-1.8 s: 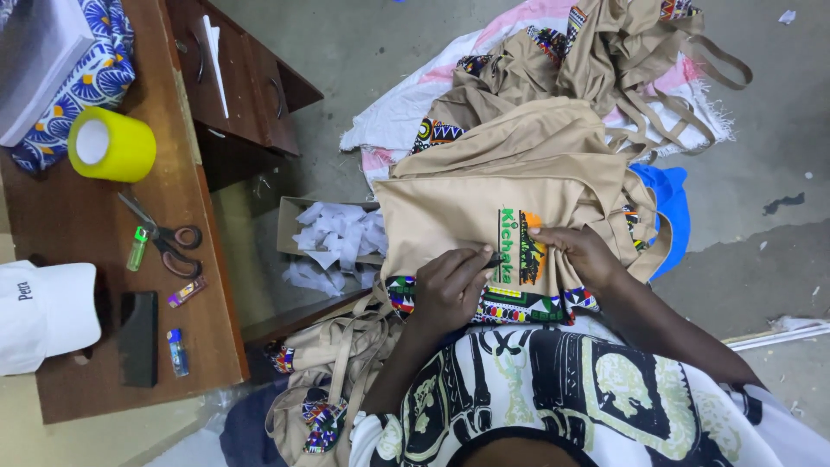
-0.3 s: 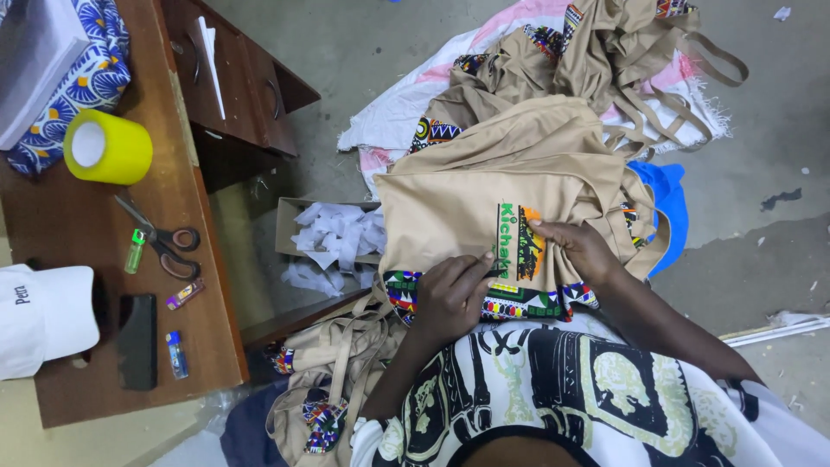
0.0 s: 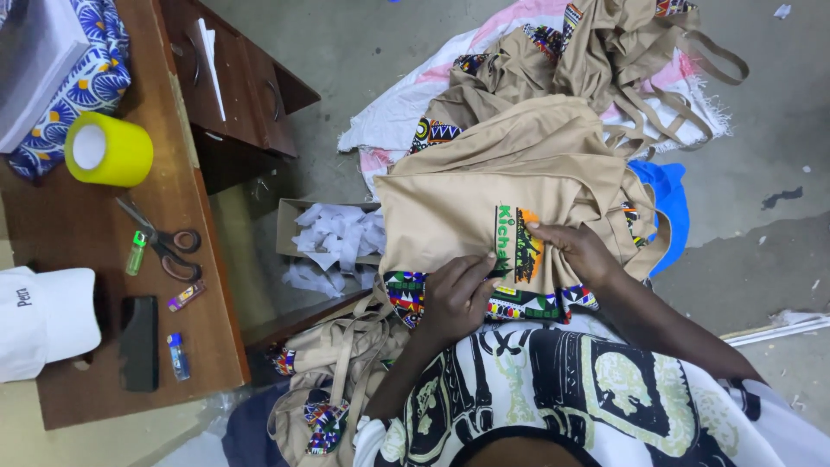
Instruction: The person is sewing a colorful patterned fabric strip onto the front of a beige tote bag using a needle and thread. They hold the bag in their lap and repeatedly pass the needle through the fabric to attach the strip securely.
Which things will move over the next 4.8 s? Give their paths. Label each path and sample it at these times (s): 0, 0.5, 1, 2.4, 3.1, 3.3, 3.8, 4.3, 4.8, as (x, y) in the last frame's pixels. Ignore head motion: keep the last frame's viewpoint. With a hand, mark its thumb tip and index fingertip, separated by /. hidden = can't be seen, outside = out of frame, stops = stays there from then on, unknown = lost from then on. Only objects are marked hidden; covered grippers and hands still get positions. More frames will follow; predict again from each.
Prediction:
left hand: (498, 277)/(497, 257) (493, 278)/(490, 246) (499, 281)/(497, 264) (512, 276)/(507, 260) (518, 273)/(512, 254) (513, 271)/(512, 251) (511, 273)/(514, 254) (502, 271)/(507, 252) (500, 268)/(504, 246)
right hand: (539, 229)/(530, 233) (543, 226)/(533, 227) (543, 223)/(532, 226) (536, 251)/(533, 237) (527, 240)/(525, 232) (531, 246)/(516, 232) (532, 236)/(526, 227) (532, 247)/(531, 236) (550, 250)/(530, 229)

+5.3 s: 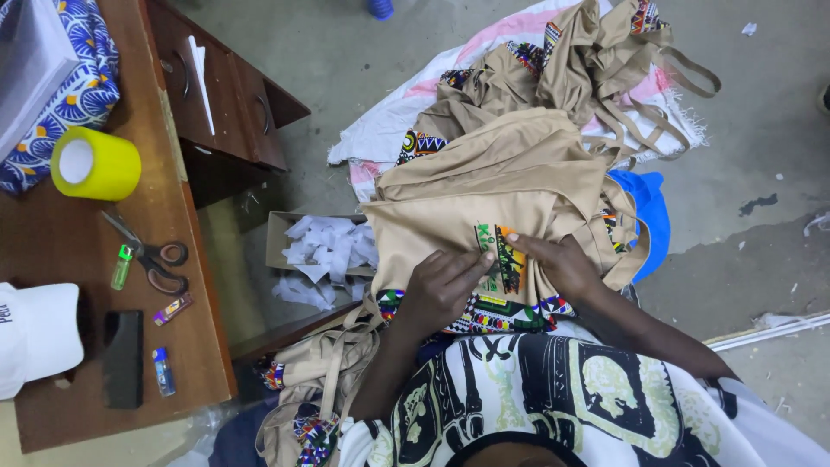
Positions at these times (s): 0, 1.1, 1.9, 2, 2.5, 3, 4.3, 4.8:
blue-handled thread snips: (477, 270) (479, 272) (454, 260) (454, 260) (454, 259) (459, 252) (462, 261) (485, 271)
right hand: (526, 253)/(519, 236) (529, 257)/(524, 241) (506, 250)/(500, 224) (509, 252)/(504, 227) (501, 239)/(494, 216) (505, 239)/(499, 216) (518, 244)/(513, 225) (530, 266)/(531, 273)

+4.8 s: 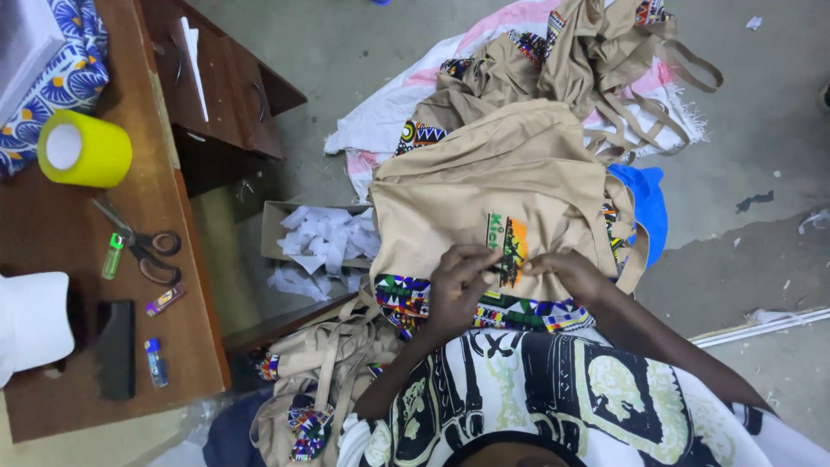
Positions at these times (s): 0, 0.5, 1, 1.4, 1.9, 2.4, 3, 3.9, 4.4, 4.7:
beige tote bag with Kichaka logo: (490, 244) (491, 222) (487, 236) (487, 239) (486, 238) (484, 241) (484, 238) (487, 238) (494, 235) (495, 237)
blue-handled thread snips: (482, 266) (463, 273) (463, 260) (462, 258) (460, 255) (460, 261) (458, 257) (464, 254) (460, 264) (461, 263)
left hand: (491, 272)/(500, 251) (485, 280)/(474, 255) (478, 269)/(494, 246) (474, 268)/(494, 248) (474, 264)/(491, 247) (475, 264)/(492, 245) (471, 264)/(491, 242) (476, 259)/(490, 241) (469, 270)/(473, 248) (473, 266)/(478, 243)
right hand: (527, 261)/(528, 268) (541, 255)/(537, 230) (538, 262)/(533, 233) (534, 265)/(528, 237) (526, 268)/(518, 242) (522, 268)/(516, 246) (529, 272)/(525, 249) (538, 270)/(531, 245) (567, 247)/(546, 233) (560, 257)/(543, 246)

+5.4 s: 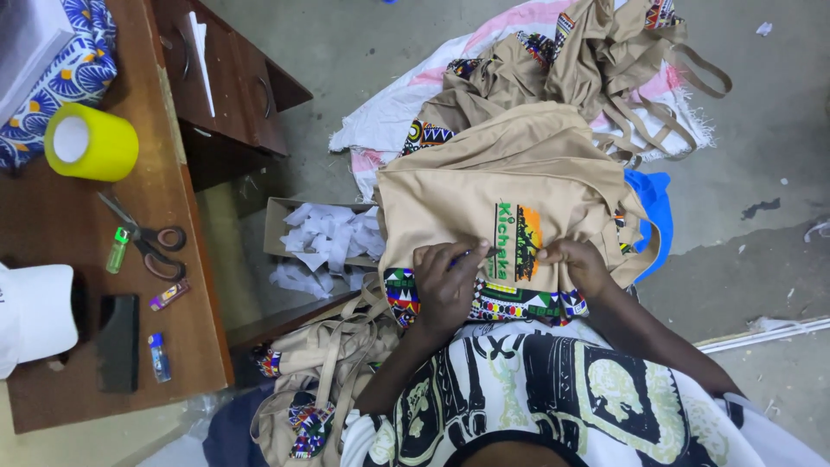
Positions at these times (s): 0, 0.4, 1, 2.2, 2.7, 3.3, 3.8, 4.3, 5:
blue-handled thread snips: (464, 258) (469, 268) (467, 267) (467, 265) (469, 265) (474, 258) (472, 275) (475, 276) (477, 268)
left hand: (476, 257)/(486, 241) (485, 273)/(490, 251) (478, 270)/(487, 250) (482, 265)/(490, 249) (479, 277)/(482, 256) (487, 264)/(488, 233) (482, 283)/(481, 258) (484, 280)/(487, 256) (485, 275)/(487, 257)
right hand: (559, 253)/(546, 239) (560, 245)/(548, 235) (562, 247)/(550, 236) (565, 244)/(549, 236) (567, 233)/(540, 223) (550, 236)/(535, 237) (562, 236)/(545, 235) (568, 236)/(549, 233) (576, 239)/(555, 235)

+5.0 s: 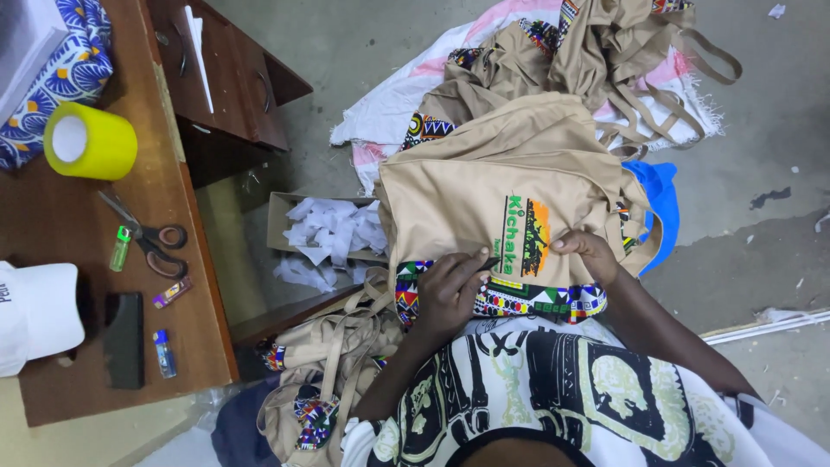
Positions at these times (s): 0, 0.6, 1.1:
blue-handled thread snips: (477, 266) (477, 264) (463, 288)
left hand: (485, 273)/(487, 254) (485, 271)/(486, 250) (505, 307)/(497, 268)
right hand: (579, 234)/(558, 230) (575, 232)/(556, 228) (532, 248)/(527, 248)

